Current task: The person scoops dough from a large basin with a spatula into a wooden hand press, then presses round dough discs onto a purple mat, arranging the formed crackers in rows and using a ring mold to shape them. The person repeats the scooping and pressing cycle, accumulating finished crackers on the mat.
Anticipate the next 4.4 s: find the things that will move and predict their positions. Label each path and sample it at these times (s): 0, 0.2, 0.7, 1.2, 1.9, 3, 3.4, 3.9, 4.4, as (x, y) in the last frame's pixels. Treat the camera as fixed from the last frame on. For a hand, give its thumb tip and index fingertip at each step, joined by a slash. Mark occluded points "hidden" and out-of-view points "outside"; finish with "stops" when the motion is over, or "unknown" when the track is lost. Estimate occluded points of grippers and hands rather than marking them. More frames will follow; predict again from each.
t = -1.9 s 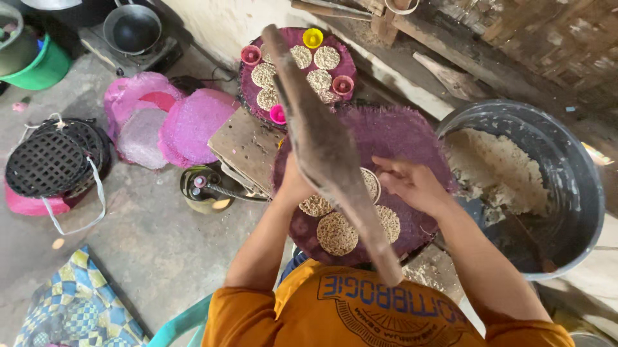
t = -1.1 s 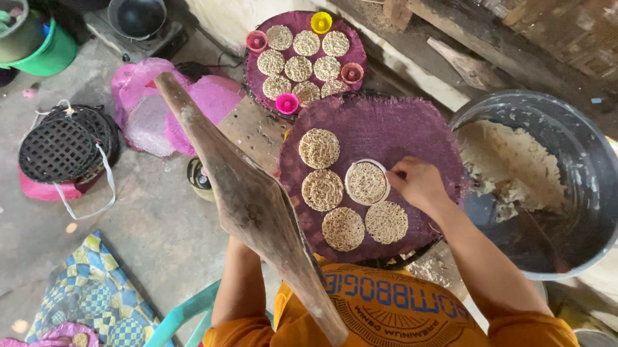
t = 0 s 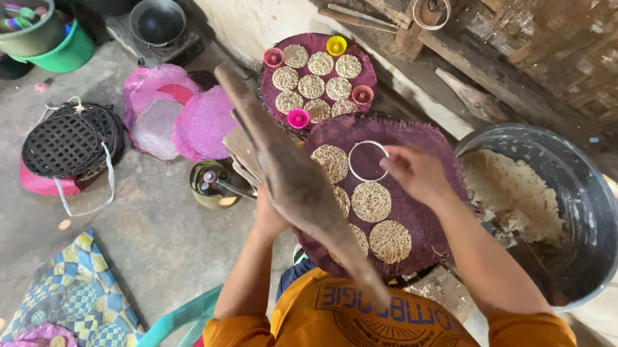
wooden press handle with white plunger: (297, 183) (375, 146) (438, 128) (406, 136) (410, 143) (356, 111) (243, 197) (234, 201) (223, 204)
wooden press handle with metal barrel: (327, 177) (341, 159) (400, 150) (384, 157) (392, 159) (336, 120) (276, 206) (268, 214) (257, 215)
white ring mold: (369, 161) (369, 161) (368, 161) (368, 161) (368, 161) (368, 161) (366, 160) (367, 157) (408, 173)
left hand: (310, 203)/(300, 174) (349, 173)/(345, 146) (333, 35)/(383, 27) (312, 59)/(344, 54) (327, 63)/(355, 70) (363, 136)/(355, 123) (261, 190)/(262, 171) (259, 203)/(261, 183) (260, 208)/(262, 188)
right hand: (384, 166)/(386, 153) (409, 183)/(379, 191) (470, 144)/(432, 176) (438, 159)/(419, 177) (439, 169)/(434, 187) (416, 146)/(387, 134) (386, 157)/(393, 158) (388, 154)/(396, 153) (427, 174)/(435, 173)

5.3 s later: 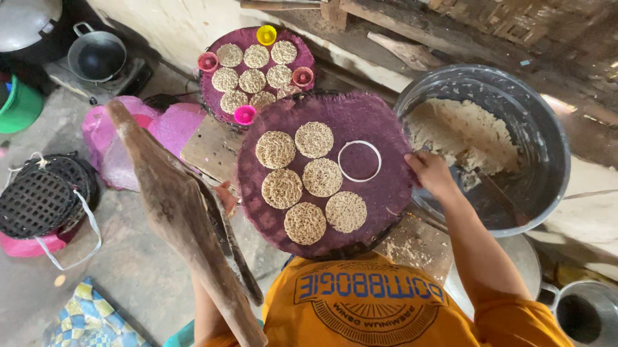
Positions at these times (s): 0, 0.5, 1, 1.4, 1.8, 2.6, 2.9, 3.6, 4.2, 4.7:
wooden press handle with white plunger: (177, 207) (214, 205) (383, 146) (388, 150) (386, 162) (380, 153) (391, 158) (456, 112) (572, 184) (445, 155)
wooden press handle with metal barrel: (212, 212) (247, 215) (359, 159) (371, 164) (374, 176) (364, 165) (372, 167) (427, 122) (392, 146) (354, 136)
left hand: (219, 213)/(221, 190) (246, 207)/(248, 184) (360, 166)/(350, 151) (284, 59)/(334, 55) (288, 93)/(321, 82) (287, 75)/(326, 71) (353, 135)/(364, 144) (415, 144)/(412, 129) (403, 159)/(407, 132) (407, 139)/(406, 121)
right hand: (409, 159)/(412, 170) (386, 222)/(376, 218) (425, 196)/(387, 202) (430, 170)/(409, 189) (421, 172)/(420, 201) (408, 175)/(413, 175) (428, 182)/(417, 205) (465, 147)/(457, 127) outside (474, 179)/(477, 166)

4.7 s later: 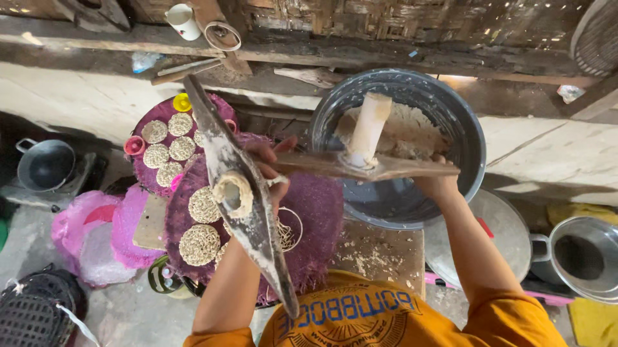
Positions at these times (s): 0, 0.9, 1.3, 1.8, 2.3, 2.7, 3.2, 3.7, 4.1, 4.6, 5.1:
wooden press handle with white plunger: (362, 164) (318, 216) (328, 218) (324, 218) (316, 216) (315, 218) (315, 228) (340, 232) (385, 219) (367, 217) (368, 212)
wooden press handle with metal barrel: (235, 195) (207, 253) (226, 248) (223, 257) (216, 262) (211, 270) (209, 282) (285, 222) (368, 170) (371, 159) (342, 145)
wooden-handled spatula: hidden (425, 164) (401, 164) (405, 154) (372, 162) (361, 173) (363, 186) (425, 152) (460, 151) (419, 137) (404, 143)
left hand: (289, 178)/(277, 165) (264, 245)/(249, 236) (277, 238)/(261, 233) (276, 247)/(260, 238) (270, 251)/(251, 239) (269, 259)/(247, 247) (264, 269)/(246, 256) (315, 240)/(307, 210) (374, 184)/(367, 142) (366, 170)/(364, 153) (349, 154)/(347, 134)
right hand: (412, 168)/(412, 155) (451, 180)/(451, 177) (422, 176)/(421, 176) (423, 156)/(417, 149) (387, 168)/(382, 159) (370, 184)/(367, 174) (373, 194)/(369, 195) (450, 164)/(443, 157) (525, 141)/(489, 149) (435, 142)/(392, 151) (480, 118)/(464, 104)

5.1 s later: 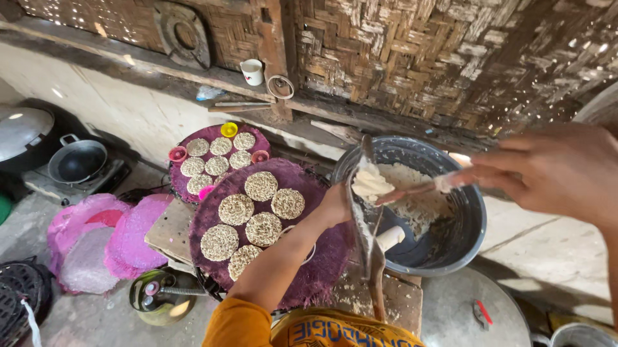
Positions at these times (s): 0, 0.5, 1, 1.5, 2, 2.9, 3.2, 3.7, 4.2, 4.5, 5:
wooden press handle with white plunger: (377, 258) (377, 261) (394, 241) (395, 244) (382, 249) (355, 244) (379, 224) (326, 221) (335, 210) (329, 209) (349, 204)
wooden press handle with metal barrel: (363, 193) (368, 199) (373, 190) (378, 191) (371, 186) (255, 184) (286, 233) (306, 231) (314, 225) (297, 237) (326, 224)
wooden-handled spatula: (425, 188) (424, 185) (397, 187) (423, 187) (425, 188) (395, 235) stops
left hand: (368, 202)/(369, 185) (372, 206)/(368, 190) (374, 197)/(371, 179) (377, 190)/(376, 175) (375, 186)/(372, 170) (292, 205)/(289, 185) (297, 237)/(305, 204) (311, 245)/(307, 222) (315, 235)/(315, 214) (224, 180)/(254, 123) (248, 157)/(270, 150)
right hand: (487, 180)/(474, 168) (424, 198)/(407, 189) (419, 208)/(419, 202) (443, 202)/(456, 194) (432, 201)/(440, 195) (368, 249)/(354, 236) (393, 244)/(352, 202) (331, 272)/(328, 215) (359, 250)/(342, 236) (380, 252)/(336, 255) (380, 230)/(366, 233)

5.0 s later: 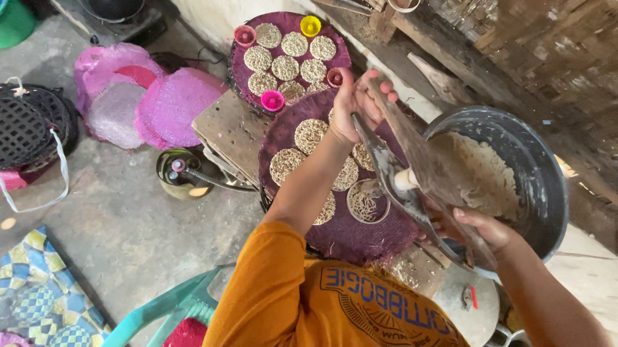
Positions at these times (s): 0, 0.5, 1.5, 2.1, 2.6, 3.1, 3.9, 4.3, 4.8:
wooden press handle with white plunger: (435, 173) (434, 185) (430, 203) (320, 174) (218, 193) (233, 191) (451, 153) (464, 177) (439, 173)
wooden press handle with metal barrel: (398, 183) (406, 194) (401, 207) (329, 201) (254, 194) (268, 192) (416, 164) (432, 184) (416, 181)
white ring mold: (368, 200) (368, 200) (368, 200) (368, 200) (367, 203) (398, 183) stops
left hand: (341, 72)/(374, 74) (353, 84)/(372, 93) (344, 94)/(377, 98) (335, 178)/(331, 160) (277, 189)/(269, 190) (281, 181)/(279, 184) (412, 180)/(423, 128) (383, 60)/(427, 53) (364, 73)/(392, 74)
right hand: (455, 213)/(425, 202) (460, 230)/(440, 225) (455, 248)/(434, 251) (390, 193)/(395, 191) (379, 195)/(385, 197) (416, 182)/(421, 182) (476, 208)/(427, 201) (489, 204)/(450, 214) (460, 198)/(440, 230)

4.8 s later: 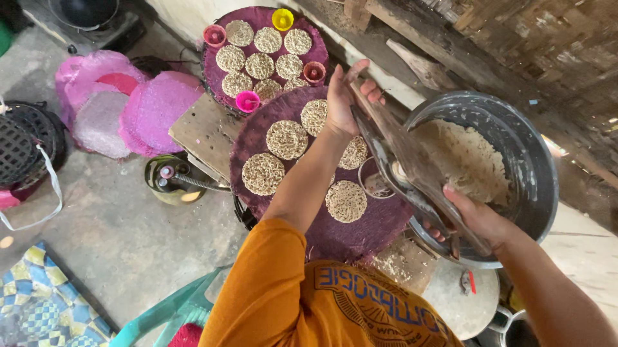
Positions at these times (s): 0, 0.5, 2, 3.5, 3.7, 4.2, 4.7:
wooden press handle with white plunger: (421, 164) (426, 157) (385, 140) (226, 194) (223, 199) (208, 206) (205, 209)
wooden press handle with metal barrel: (399, 173) (405, 166) (359, 138) (265, 202) (259, 198) (248, 209) (244, 211)
white ring mold: (380, 177) (380, 177) (380, 177) (380, 172) (391, 170) (381, 166) (381, 170)
left hand: (338, 66)/(367, 64) (350, 57)/(378, 57) (384, 166)/(379, 144) (257, 189)/(257, 162) (250, 191)/(249, 163) (238, 198)/(237, 169) (233, 201)/(230, 172)
right hand: (444, 187)/(427, 221) (455, 179)/(450, 206) (426, 168)/(402, 162) (404, 169)/(407, 170) (416, 171)/(422, 170) (404, 162)/(410, 165) (404, 166)/(409, 165)

